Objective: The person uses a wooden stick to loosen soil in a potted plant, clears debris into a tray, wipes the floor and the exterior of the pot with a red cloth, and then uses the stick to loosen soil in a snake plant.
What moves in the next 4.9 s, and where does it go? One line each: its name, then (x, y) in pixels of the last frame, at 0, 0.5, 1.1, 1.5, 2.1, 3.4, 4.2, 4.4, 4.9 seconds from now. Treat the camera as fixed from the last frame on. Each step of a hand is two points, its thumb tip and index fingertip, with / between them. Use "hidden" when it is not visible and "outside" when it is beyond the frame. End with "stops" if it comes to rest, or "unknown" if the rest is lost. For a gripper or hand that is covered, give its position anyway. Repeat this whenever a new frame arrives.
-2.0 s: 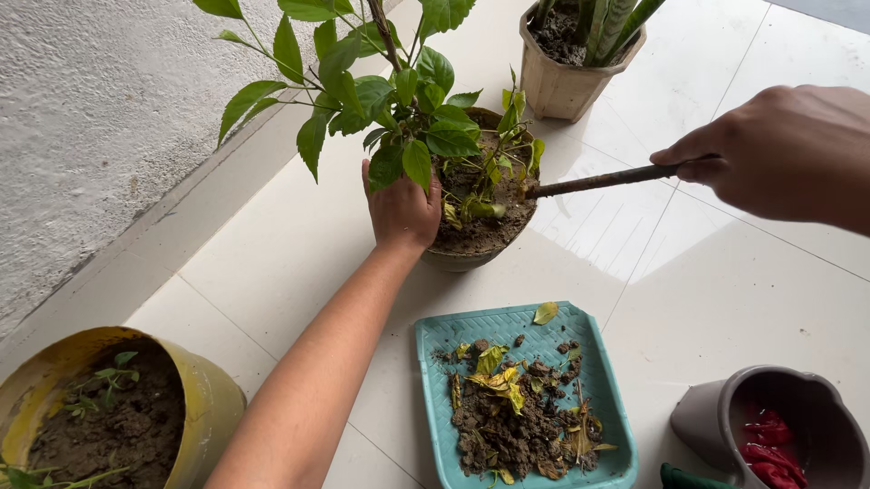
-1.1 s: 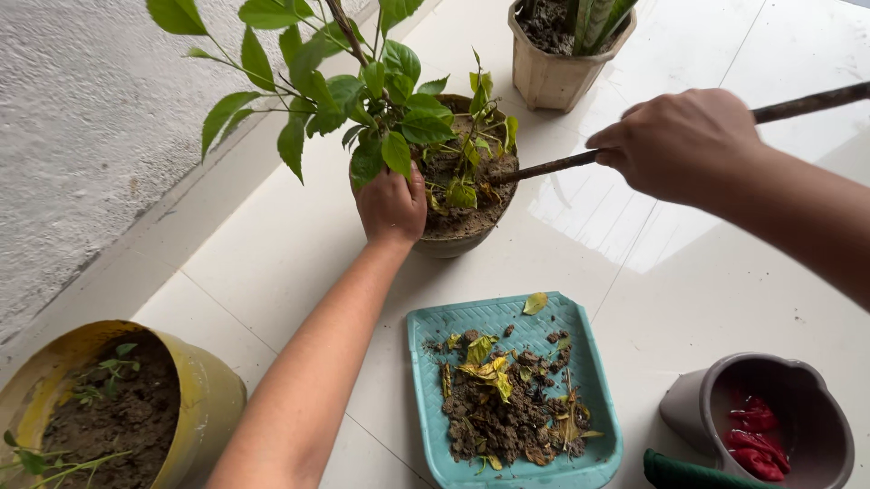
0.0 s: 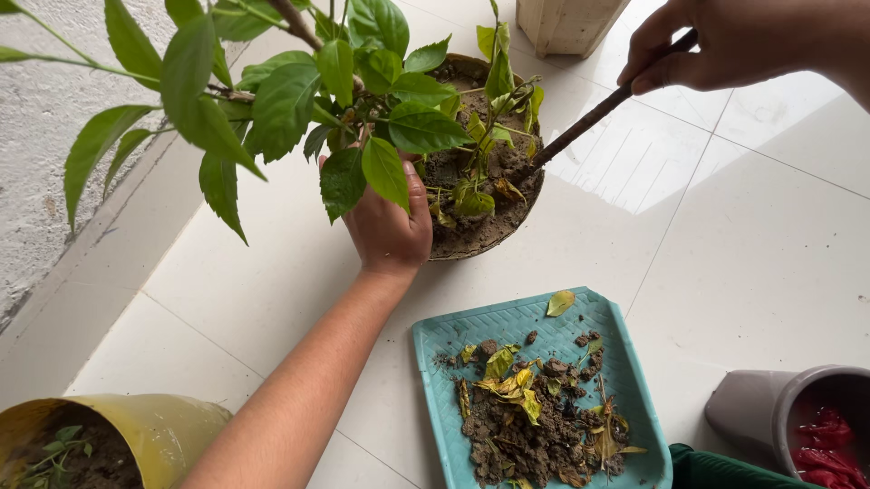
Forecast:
wooden stick: (659, 61) (774, 83) (816, 106) (818, 103) (756, 146) (747, 152) (650, 270) (763, 211) (832, 212)
round pot with leafy green plant: (458, 160) (453, 160) (447, 161) (447, 161) (433, 178) (413, 156) (415, 152) (414, 147) (431, 132)
left hand: (408, 167)/(406, 146) (408, 151)/(407, 150) (516, 180)/(514, 184) (575, 319)/(557, 324) (378, 220)/(397, 228) (399, 193)/(371, 147) (395, 190)/(373, 146) (400, 192)/(378, 146) (357, 167)/(293, 134)
right hand: (643, 90)/(637, 83) (647, 126)/(661, 125) (617, 132)/(635, 124) (612, 144)/(620, 142) (640, 169)/(609, 153) (609, 163)/(581, 149) (568, 223)/(552, 216) (613, 188)/(580, 167) (653, 207)/(617, 183)

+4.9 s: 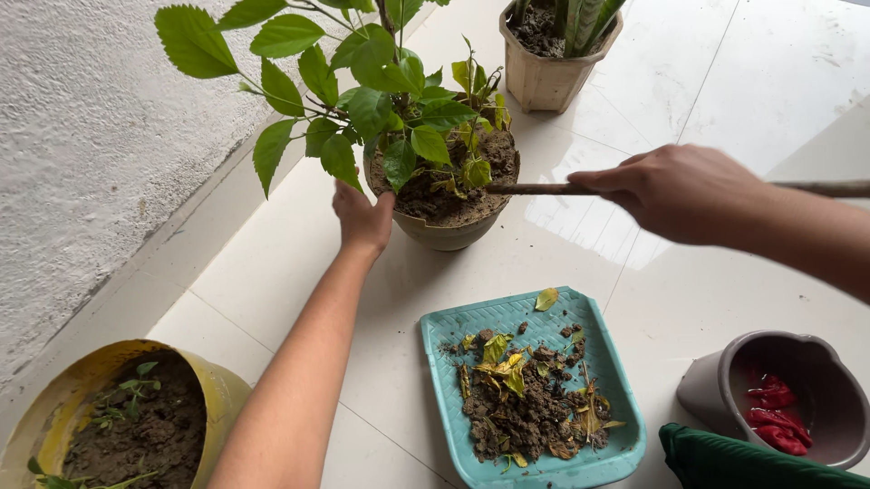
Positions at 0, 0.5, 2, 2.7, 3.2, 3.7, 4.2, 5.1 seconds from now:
wooden stick: (707, 189) (597, 212) (688, 218) (563, 233) (604, 238) (537, 264) (613, 231) hidden
round pot with leafy green plant: (443, 171) (441, 183) (463, 201) (471, 190) (477, 192) (481, 195) (470, 176) (472, 184)
left hand: (386, 193)/(340, 169) (393, 203)/(358, 179) (401, 213)/(355, 209) (397, 196)/(384, 164) (407, 196)/(393, 167) (409, 187)/(409, 169) (391, 171)/(388, 143) (398, 178)/(391, 150)
right hand: (597, 195)/(575, 185) (483, 228)/(452, 206) (575, 232)/(559, 237) (486, 226)/(449, 214) (584, 242)/(550, 241) (496, 267)/(472, 239) (522, 213)/(484, 197) (535, 196)/(532, 209)

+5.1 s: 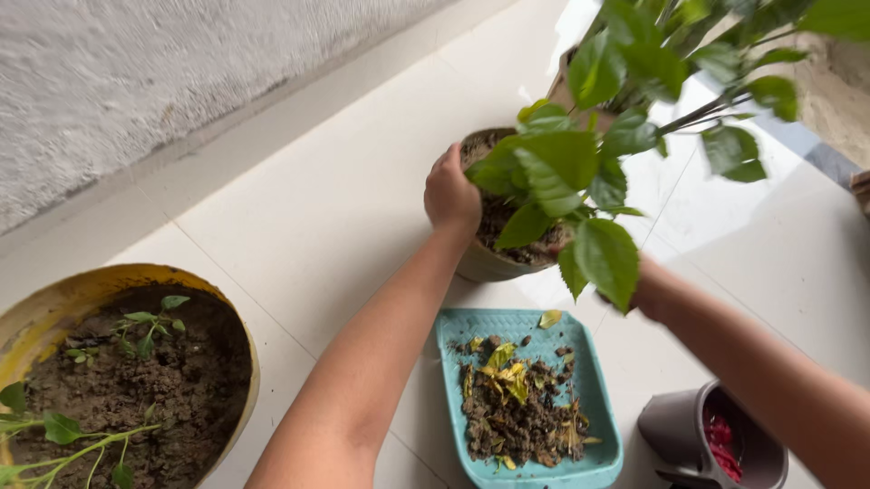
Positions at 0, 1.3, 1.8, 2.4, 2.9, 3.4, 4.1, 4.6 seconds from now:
wooden stick: hidden (706, 279) (697, 277) (710, 224) (637, 193) (650, 230) (642, 202) (624, 213)
round pot with leafy green plant: (517, 204) (488, 199) (492, 207) (483, 194) (506, 185) stops
left hand: (453, 173)/(454, 142) (420, 162)/(416, 149) (419, 191)/(409, 169) (426, 175)/(395, 150) (468, 190)/(469, 147) (470, 184)/(475, 149) (468, 181)/(465, 171) (469, 183)/(471, 149)
right hand: (583, 239)/(572, 250) (587, 245)/(548, 233) (591, 270)/(546, 237) (604, 228)/(553, 224) (633, 197)/(582, 210) (610, 234)/(573, 242) (638, 208)/(600, 217) (620, 224)/(598, 231)

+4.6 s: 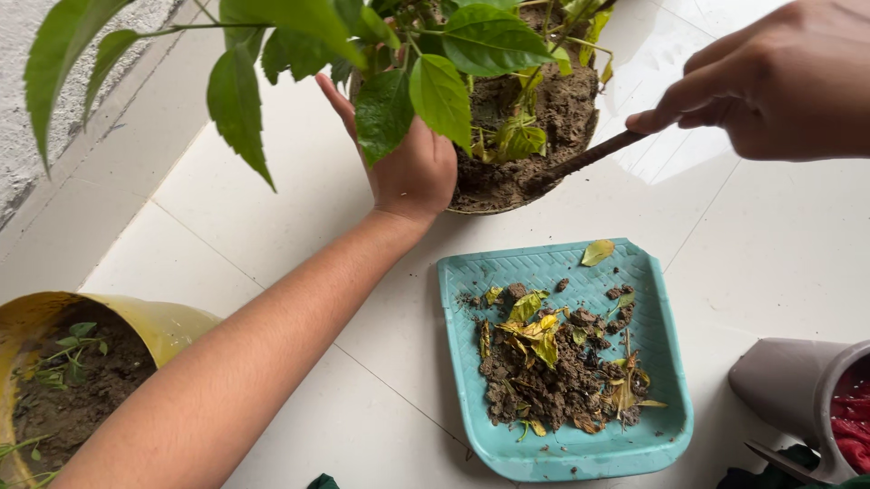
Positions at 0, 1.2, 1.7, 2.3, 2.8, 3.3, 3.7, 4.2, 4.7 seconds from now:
wooden stick: (693, 102) (760, 108) (772, 123) (738, 92) (761, 170) (816, 210) (765, 166) (719, 173) (843, 231)
round pot with leafy green plant: (483, 106) (486, 112) (489, 104) (499, 114) (509, 111) (517, 125) (501, 131) (493, 130) (503, 132)
left hand: (429, 117)/(419, 62) (430, 121)/(417, 63) (426, 118)/(434, 75) (441, 122)/(433, 69) (437, 123)/(429, 57) (444, 135)/(455, 80) (444, 134)/(441, 80) (444, 132)/(443, 84) (424, 136)/(440, 87)
right hand: (685, 123)/(647, 139) (642, 156)/(595, 159) (599, 171)/(549, 162) (689, 127)/(636, 143) (679, 175)/(615, 199) (588, 222)/(555, 207) (683, 192)/(599, 203) (593, 198)/(533, 198) (673, 230)/(628, 214)

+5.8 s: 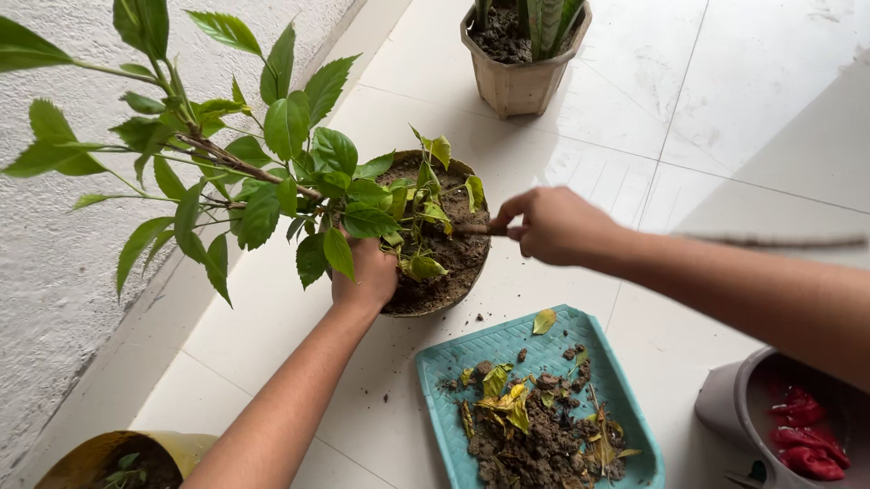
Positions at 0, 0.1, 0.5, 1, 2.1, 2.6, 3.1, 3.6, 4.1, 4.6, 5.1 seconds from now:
wooden stick: (666, 238) (663, 215) (633, 217) (665, 218) (678, 172) (628, 256) (675, 228) (676, 198) (691, 194) (716, 217) (724, 234)
round pot with leafy green plant: (411, 234) (409, 235) (407, 235) (410, 234) (409, 231) (404, 242) (414, 241) (428, 236) (426, 228) (412, 240) (400, 221)
left hand: (387, 253)/(377, 218) (385, 253)/(374, 217) (386, 251)/(377, 224) (379, 247)/(379, 220) (381, 251)/(379, 220) (372, 267)/(381, 236) (381, 264)/(379, 226) (400, 184)/(408, 169) (398, 199)/(406, 185) (361, 230)/(359, 218) (401, 330)/(388, 315)
right hand: (507, 237)/(493, 233) (521, 232)/(498, 226) (510, 224)/(473, 214) (524, 228)/(484, 230) (560, 196)/(534, 201) (527, 241)/(513, 221) (541, 230)/(524, 218) (565, 209)/(546, 198) (560, 215)/(541, 205) (566, 233)/(548, 219) (584, 248)/(562, 244)

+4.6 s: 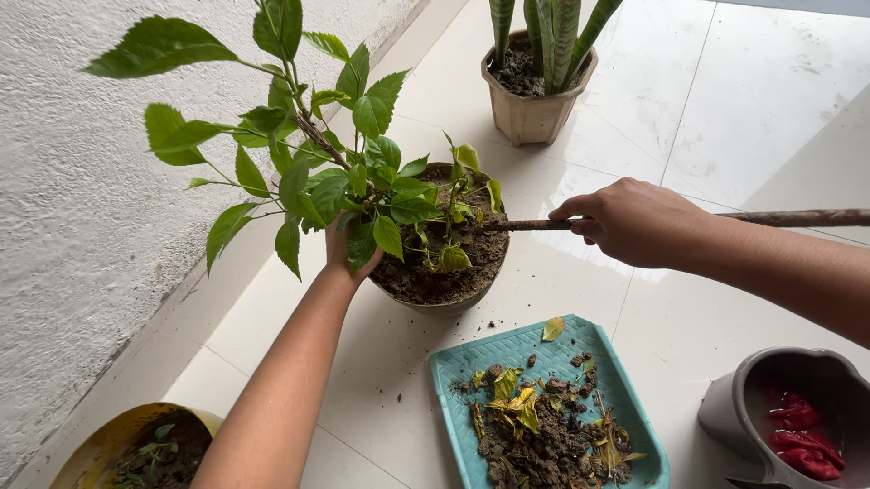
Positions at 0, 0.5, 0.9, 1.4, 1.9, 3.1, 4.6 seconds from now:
wooden stick: (700, 220) (707, 235) (729, 248) (720, 233) (648, 221) (582, 243) hidden
round pot with leafy green plant: (436, 238) (433, 213) stops
teal plastic tray: (546, 413) (546, 413) (546, 413) (546, 413) (546, 413) (546, 413) (649, 257)
left hand: (389, 228)/(388, 218) (423, 314)/(411, 302) (542, 320)/(525, 315) (512, 372)/(536, 370) (496, 400)/(515, 395) (379, 420)/(384, 390) (548, 313)/(525, 279)
right hand: (574, 233)/(559, 223) (589, 248)/(570, 246) (589, 303)/(573, 308) (639, 282)/(619, 280) (621, 234)/(605, 235) (508, 370)/(479, 367) (707, 193)/(698, 184)

